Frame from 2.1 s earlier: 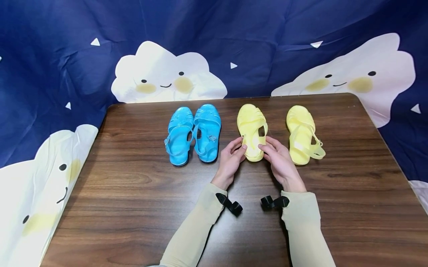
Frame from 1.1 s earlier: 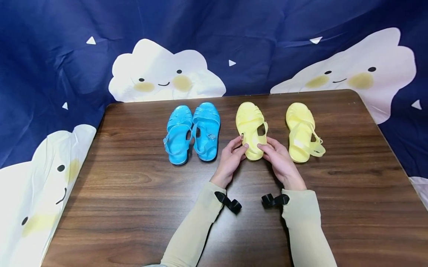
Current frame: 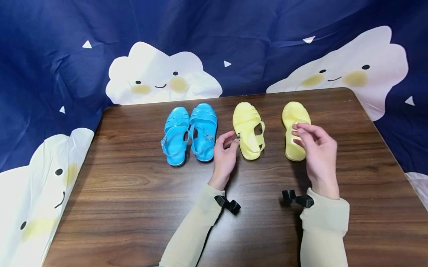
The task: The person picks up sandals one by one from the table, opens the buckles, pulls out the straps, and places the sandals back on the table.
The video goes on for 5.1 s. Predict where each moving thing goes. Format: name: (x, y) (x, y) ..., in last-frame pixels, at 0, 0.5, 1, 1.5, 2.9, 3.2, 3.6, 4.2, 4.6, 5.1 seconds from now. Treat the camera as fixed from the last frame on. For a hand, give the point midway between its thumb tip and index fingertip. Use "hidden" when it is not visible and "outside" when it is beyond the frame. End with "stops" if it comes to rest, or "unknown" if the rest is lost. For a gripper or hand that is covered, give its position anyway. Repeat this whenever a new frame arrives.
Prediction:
yellow sandal: (295, 129) (295, 129) (295, 129) (298, 131) (301, 131) (300, 127) (306, 118) (290, 117) (267, 125) (241, 140)
left hand: (241, 136) (271, 139) (293, 141) (294, 136) (300, 140) (297, 138) (298, 133) (278, 137) (255, 144) (232, 160)
right hand: (302, 127) (338, 129) (320, 136) (315, 138) (316, 142) (318, 140) (324, 138) (304, 142) (281, 146) (259, 161)

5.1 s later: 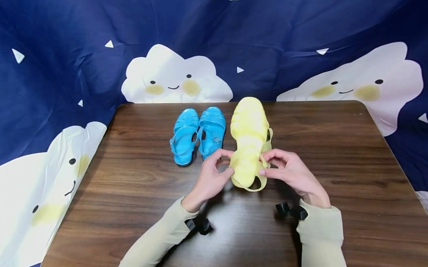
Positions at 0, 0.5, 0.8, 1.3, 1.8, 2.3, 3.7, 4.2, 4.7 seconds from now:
yellow sandal: (249, 144) (239, 161) (235, 171) (235, 181) (236, 185) (236, 184) (237, 180) stops
left hand: (238, 163) (230, 179) (228, 189) (228, 196) (230, 195) (234, 194) (254, 206) stops
right hand: (265, 167) (256, 182) (253, 191) (252, 198) (252, 199) (254, 197) (258, 199) (261, 196) (259, 194)

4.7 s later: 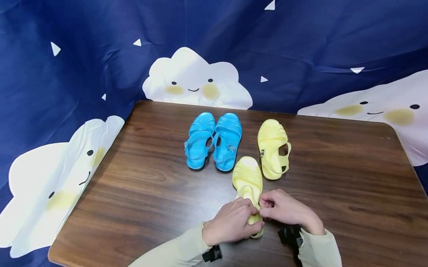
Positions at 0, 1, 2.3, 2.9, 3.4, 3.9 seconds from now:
left hand: (262, 223) (265, 217) (260, 203) (260, 202) (260, 201) (258, 198)

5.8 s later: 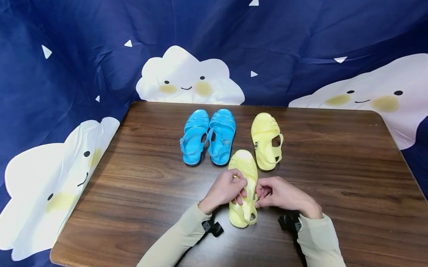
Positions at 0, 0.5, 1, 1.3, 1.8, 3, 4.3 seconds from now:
left hand: (250, 183) (249, 193) (249, 196) (250, 196) (248, 190) (237, 182) (242, 177)
right hand: (262, 202) (263, 203) (262, 203) (262, 203) (264, 202) (257, 189) (256, 182)

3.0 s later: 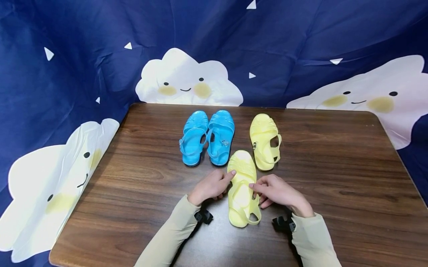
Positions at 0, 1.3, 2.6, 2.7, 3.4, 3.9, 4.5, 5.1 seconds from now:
yellow sandal: (243, 187) (242, 181) (259, 151) (262, 150) (282, 141) (303, 139) (313, 140) (313, 145)
left hand: (236, 182) (241, 177) (256, 160) (257, 159) (278, 159) (296, 162) (307, 165) (310, 168)
right hand: (256, 189) (255, 182) (274, 157) (276, 156) (296, 149) (313, 146) (323, 150) (325, 155)

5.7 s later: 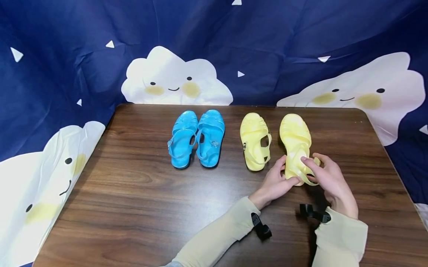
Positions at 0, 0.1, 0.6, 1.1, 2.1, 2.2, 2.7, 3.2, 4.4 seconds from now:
left hand: (298, 165) (298, 165) (299, 162) (298, 162) (300, 166) (300, 166) (310, 177) (283, 164) (206, 154)
right hand: (313, 154) (314, 154) (315, 152) (314, 151) (316, 151) (316, 150) (328, 148) (350, 142) (243, 142)

